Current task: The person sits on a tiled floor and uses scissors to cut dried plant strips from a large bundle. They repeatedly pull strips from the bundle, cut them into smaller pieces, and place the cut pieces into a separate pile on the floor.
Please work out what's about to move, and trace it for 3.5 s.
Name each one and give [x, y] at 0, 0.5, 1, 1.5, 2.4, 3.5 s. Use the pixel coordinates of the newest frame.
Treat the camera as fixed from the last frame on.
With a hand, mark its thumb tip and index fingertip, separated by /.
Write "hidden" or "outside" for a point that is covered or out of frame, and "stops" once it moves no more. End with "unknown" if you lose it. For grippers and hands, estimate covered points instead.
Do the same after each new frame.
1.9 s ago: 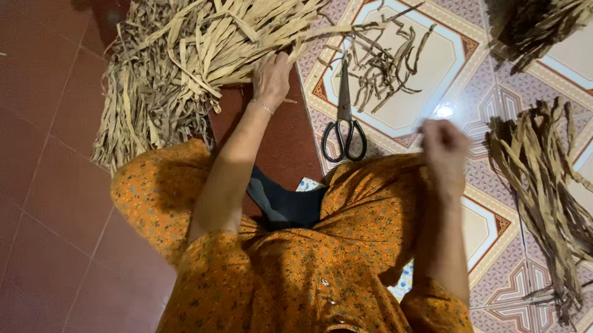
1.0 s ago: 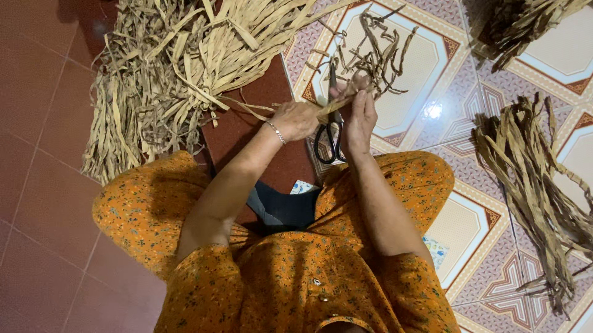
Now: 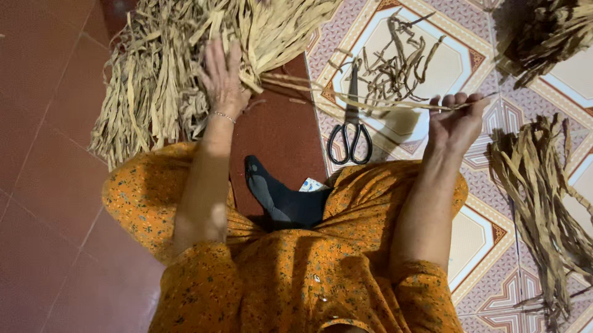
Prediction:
small bunch of dried plant strips: [371, 102] [371, 99] [447, 114] [482, 161] [358, 98] [357, 110]
left hand: [245, 90]/[234, 35] [218, 89]/[218, 49] [167, 53]/[166, 41] [213, 68]/[200, 72] [335, 86]/[323, 96] [326, 131]/[326, 115]
right hand: [487, 97]/[473, 99] [496, 78]/[474, 85] outside/[580, 119] [580, 117]/[568, 118] [389, 77]/[371, 79] [428, 82]/[419, 85]

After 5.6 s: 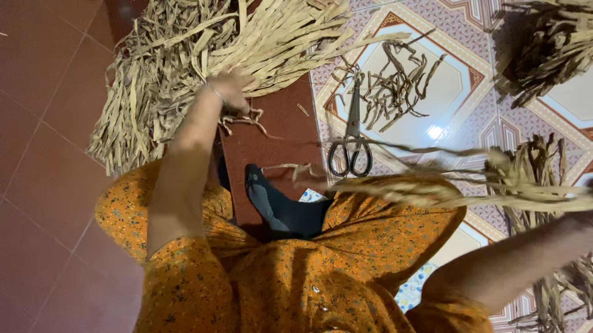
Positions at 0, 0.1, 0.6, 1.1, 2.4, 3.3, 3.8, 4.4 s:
small bunch of dried plant strips: [463, 192] [442, 200] [371, 163] [344, 148] [362, 118] [542, 142] [489, 197] [368, 158]
left hand: [246, 111]/[252, 76] [258, 86]/[253, 68] [278, 19]/outside [307, 43]/[314, 40] [245, 109]/[234, 66] [243, 96]/[223, 50] [305, 55]/[307, 29] [335, 56]/[339, 48]
right hand: outside outside/[592, 153] [458, 96]/[438, 105] [385, 82]/[383, 87] [448, 76]/[434, 77] outside outside [407, 93]/[395, 96]

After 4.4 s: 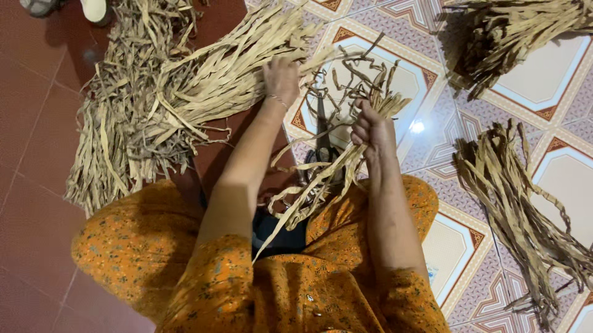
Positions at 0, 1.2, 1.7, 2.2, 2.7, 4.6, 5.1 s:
small bunch of dried plant strips: [341, 165] [308, 150] [309, 146] [308, 141] [309, 140] [450, 2] [472, 1]
left hand: [296, 71]/[298, 63] [302, 99]/[304, 96] [298, 102]/[298, 99] [280, 103]/[294, 98] [247, 129]/[225, 79] [343, 55]/[351, 50] [236, 94]/[229, 82]
right hand: [366, 98]/[357, 102] [326, 88]/[328, 91] [340, 85]/[329, 87] [339, 86]/[339, 80] [342, 83]/[336, 81] unknown

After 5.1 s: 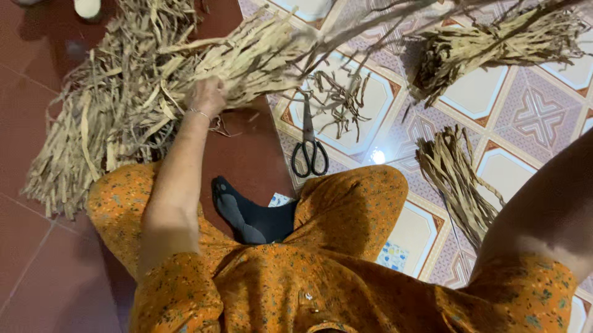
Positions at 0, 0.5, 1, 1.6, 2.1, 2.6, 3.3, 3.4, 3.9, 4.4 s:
black-handled metal scissors: [308, 133] [308, 133] [308, 133] [308, 133] [307, 139] [311, 144] [325, 146] [328, 145] [325, 147] [342, 143]
small bunch of dried plant strips: [424, 24] [453, 14] [306, 135] [292, 106] [270, 132] [259, 117] [266, 119] stops
left hand: [226, 95]/[220, 85] [378, 99]/[414, 91] [325, 65]/[323, 74] [341, 57]/[342, 71] [307, 115]/[304, 107] [292, 98]/[286, 100] [297, 109]/[295, 109] [298, 114]/[295, 112] [292, 103]/[287, 108] [293, 107]/[286, 114]

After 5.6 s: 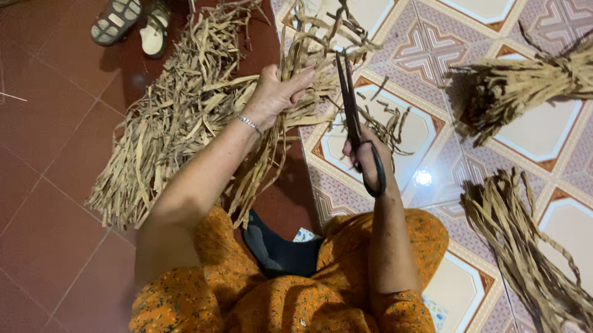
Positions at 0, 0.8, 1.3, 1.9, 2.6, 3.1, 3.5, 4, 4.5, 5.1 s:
black-handled metal scissors: [354, 131] [357, 125] [342, 135] [344, 135] [341, 136] [335, 153] [330, 237] [343, 233] [341, 231] [347, 207]
small bunch of dried plant strips: [280, 106] [283, 108] [277, 107] [281, 105] [282, 111] [280, 121] [266, 159] [296, 209] [290, 197] [275, 197]
left hand: [312, 76]/[292, 69] [316, 92]/[316, 84] [307, 78]/[309, 81] [301, 70]/[308, 79] [304, 81]/[306, 91] [303, 90]/[303, 99] [297, 136]/[287, 140] [323, 193]/[316, 192] [312, 190]/[306, 193] [294, 181]/[294, 184]
right hand: [363, 145]/[348, 126] [351, 145]/[356, 125] [369, 147]/[330, 134] [358, 140]/[330, 137] [369, 138]/[322, 137] [343, 166]/[322, 153] [359, 245]/[319, 225] [360, 234]/[328, 231] [355, 233]/[329, 232] [382, 212]/[337, 203]

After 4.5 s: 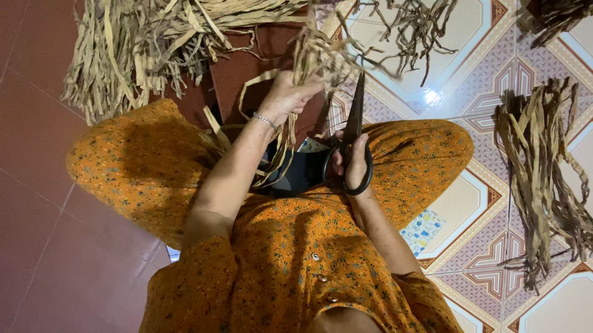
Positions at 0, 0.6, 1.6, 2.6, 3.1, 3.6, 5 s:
black-handled metal scissors: [353, 131] [364, 105] [375, 95] [370, 91] [388, 96] [372, 84] [347, 82]
small bunch of dried plant strips: [296, 93] [279, 89] [285, 73] [294, 82] [282, 74] [278, 79] [276, 57]
left hand: [322, 84]/[314, 87] [302, 71]/[302, 75] [309, 60]/[312, 61] [323, 74]/[319, 66] [305, 62]/[308, 52] [305, 71]/[307, 64] [292, 22]/[294, 25]
right hand: [367, 135]/[336, 135] [403, 111]/[350, 101] [374, 119]/[379, 87] [374, 102]/[362, 104] [394, 115]/[372, 94] [403, 94]/[352, 83] [366, 88]/[327, 86]

